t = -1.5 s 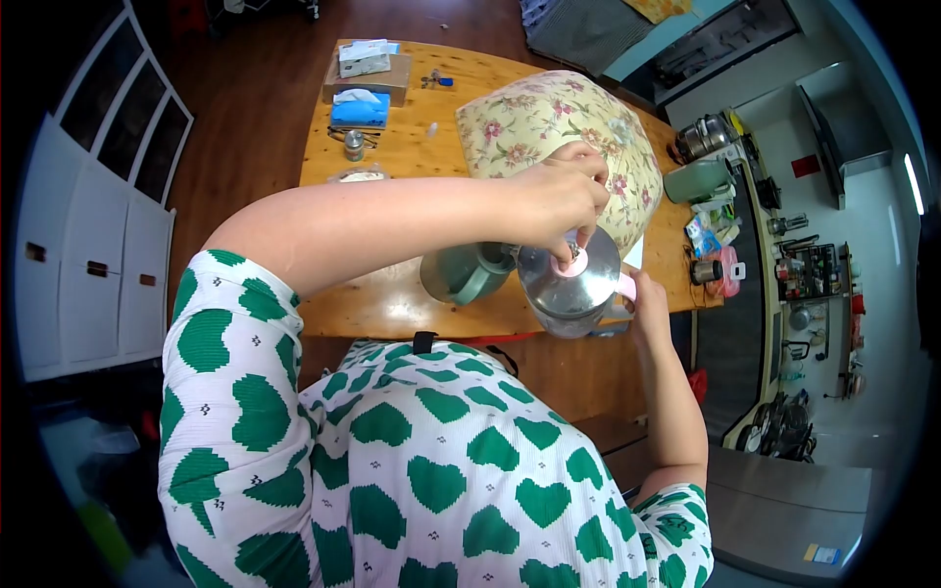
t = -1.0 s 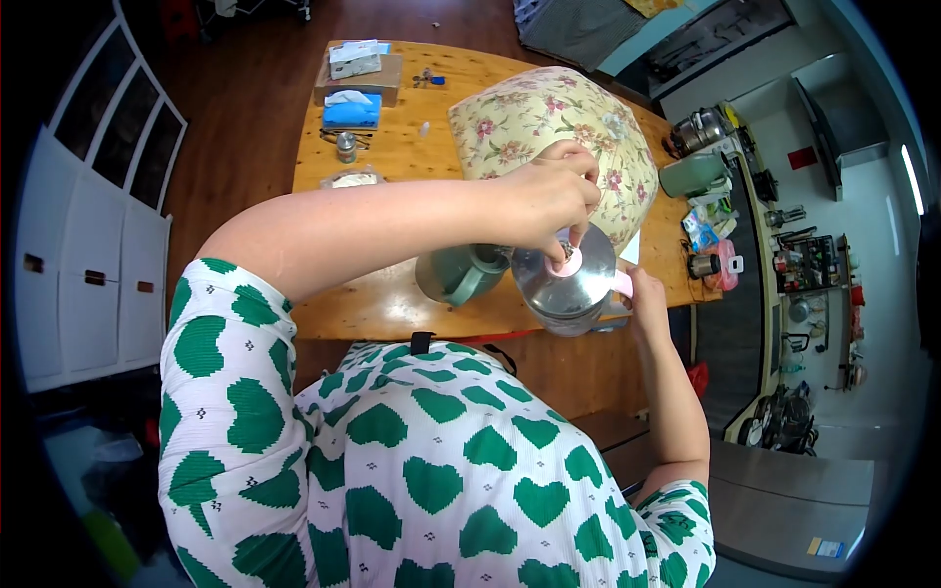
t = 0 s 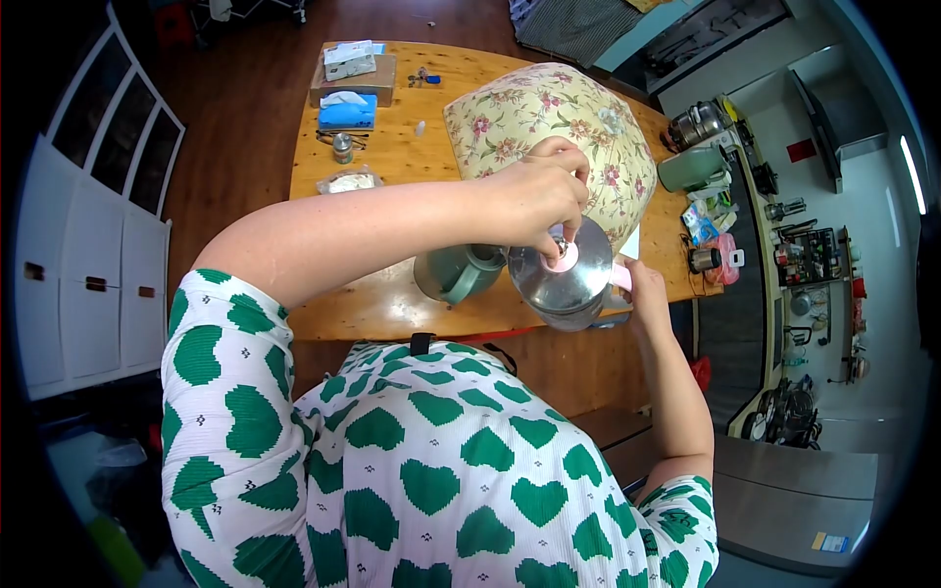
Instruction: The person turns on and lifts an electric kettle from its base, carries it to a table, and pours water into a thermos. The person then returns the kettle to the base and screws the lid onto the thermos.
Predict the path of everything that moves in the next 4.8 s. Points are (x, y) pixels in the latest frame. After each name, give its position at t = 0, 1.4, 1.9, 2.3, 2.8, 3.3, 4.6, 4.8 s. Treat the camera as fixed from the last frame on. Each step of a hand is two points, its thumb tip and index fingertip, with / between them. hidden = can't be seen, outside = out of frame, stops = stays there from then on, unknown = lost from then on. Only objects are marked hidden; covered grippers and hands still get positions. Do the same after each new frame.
left hand: (549, 259)/(565, 239) (546, 256)/(560, 233) (548, 254)/(559, 233) (548, 253)/(556, 232) (566, 251)/(606, 209) (513, 92)/(471, 122) (557, 242)/(560, 219) (548, 245)/(554, 226)

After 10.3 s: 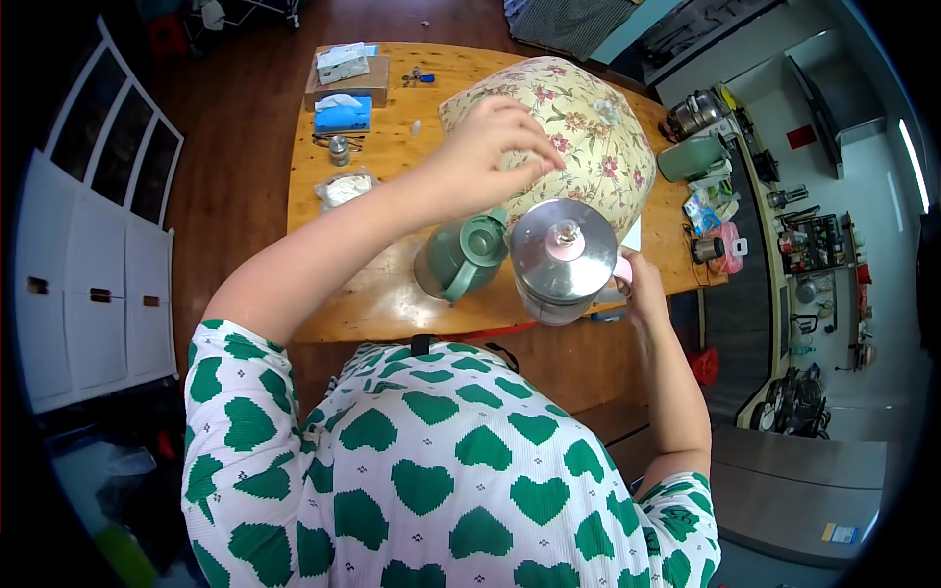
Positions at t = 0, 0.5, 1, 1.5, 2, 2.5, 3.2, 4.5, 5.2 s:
left hand: (543, 173)/(552, 163) (543, 241)/(550, 222) (534, 239)/(538, 220) (528, 239)/(532, 218) (524, 239)/(529, 219) (548, 202)/(534, 219) (535, 184)/(525, 211) (534, 193)/(522, 212) (515, 233)/(528, 222)

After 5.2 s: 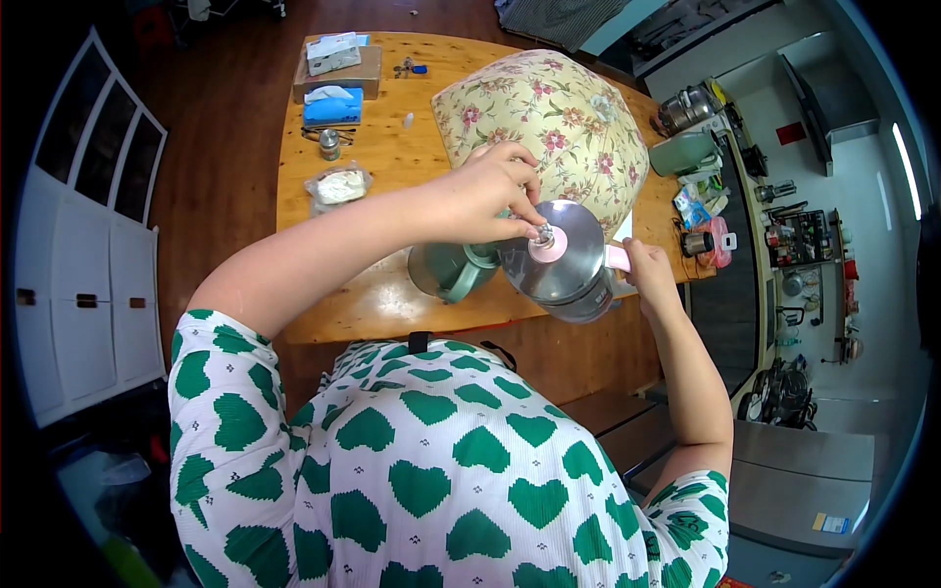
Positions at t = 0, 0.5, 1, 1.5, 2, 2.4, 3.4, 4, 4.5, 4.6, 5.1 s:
left hand: (523, 237)/(536, 226) (534, 230)/(532, 223) (543, 225)/(516, 225) (541, 220)/(520, 220) (540, 219)/(521, 217) (534, 218)/(521, 216) (528, 222)/(516, 218) (527, 225)/(522, 224) stops

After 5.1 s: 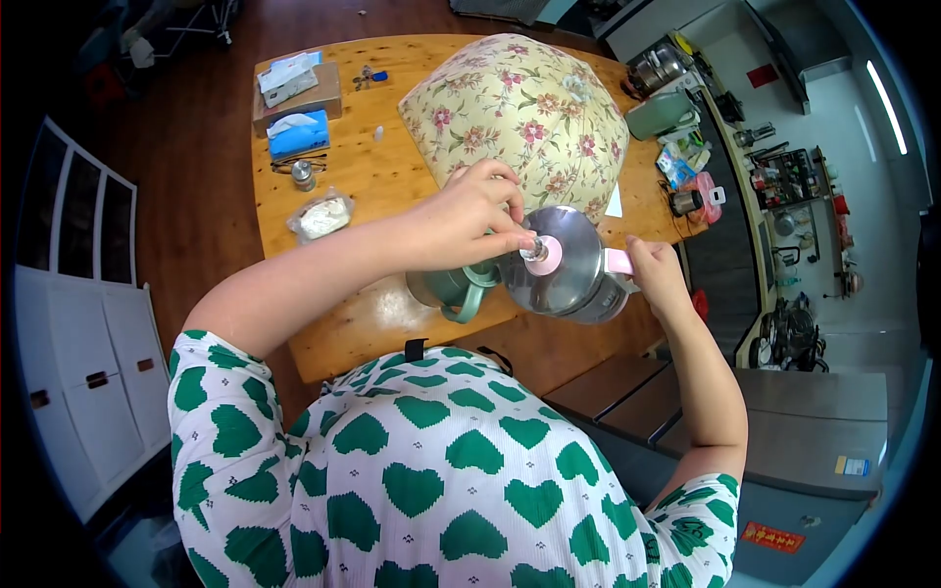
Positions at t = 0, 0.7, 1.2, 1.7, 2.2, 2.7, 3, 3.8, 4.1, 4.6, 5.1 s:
left hand: (522, 252)/(523, 245) (552, 256)/(561, 244) (570, 245)/(616, 181) (550, 257)/(612, 187) (530, 259)/(593, 189) (523, 259)/(583, 183) (522, 259)/(580, 184) (518, 254)/(571, 180) (516, 256)/(568, 182) unknown
right hand: (627, 238)/(620, 269) (630, 265)/(617, 287) (639, 265)/(624, 285) (634, 259)/(620, 283) (629, 251)/(618, 279) (627, 248)/(620, 281) stops

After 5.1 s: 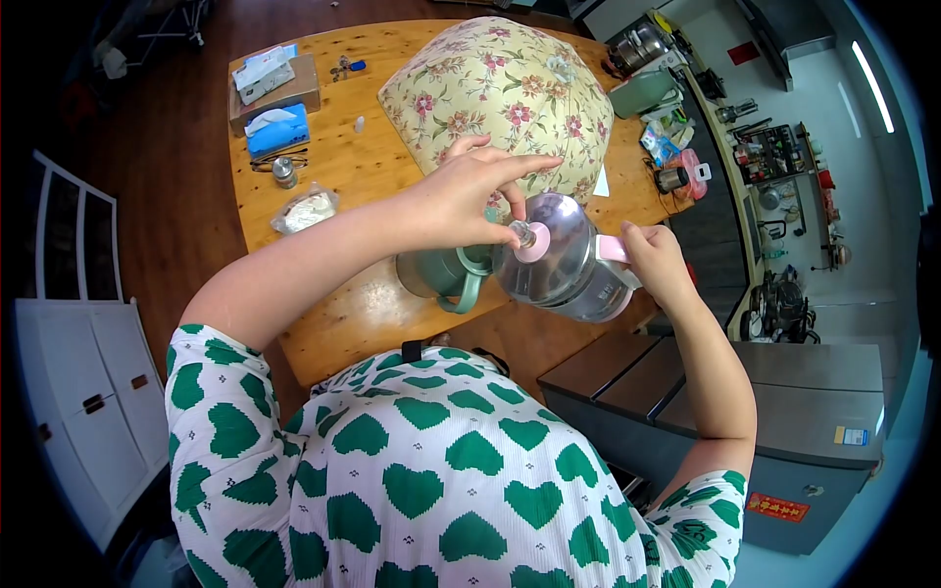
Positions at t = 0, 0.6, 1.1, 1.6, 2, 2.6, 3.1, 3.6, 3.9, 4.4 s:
left hand: (512, 241)/(561, 162) (510, 242)/(560, 163) (508, 239)/(556, 159) (507, 238)/(552, 157) (504, 239)/(549, 156) (504, 236)/(548, 153) (502, 236)/(549, 154) (499, 235)/(544, 154) stops
right hand: (623, 225)/(617, 259) (623, 225)/(618, 260) (620, 221)/(618, 258) (621, 219)/(619, 256) (619, 218)/(619, 252) (619, 215)/(621, 251) (618, 212)/(620, 250) stops

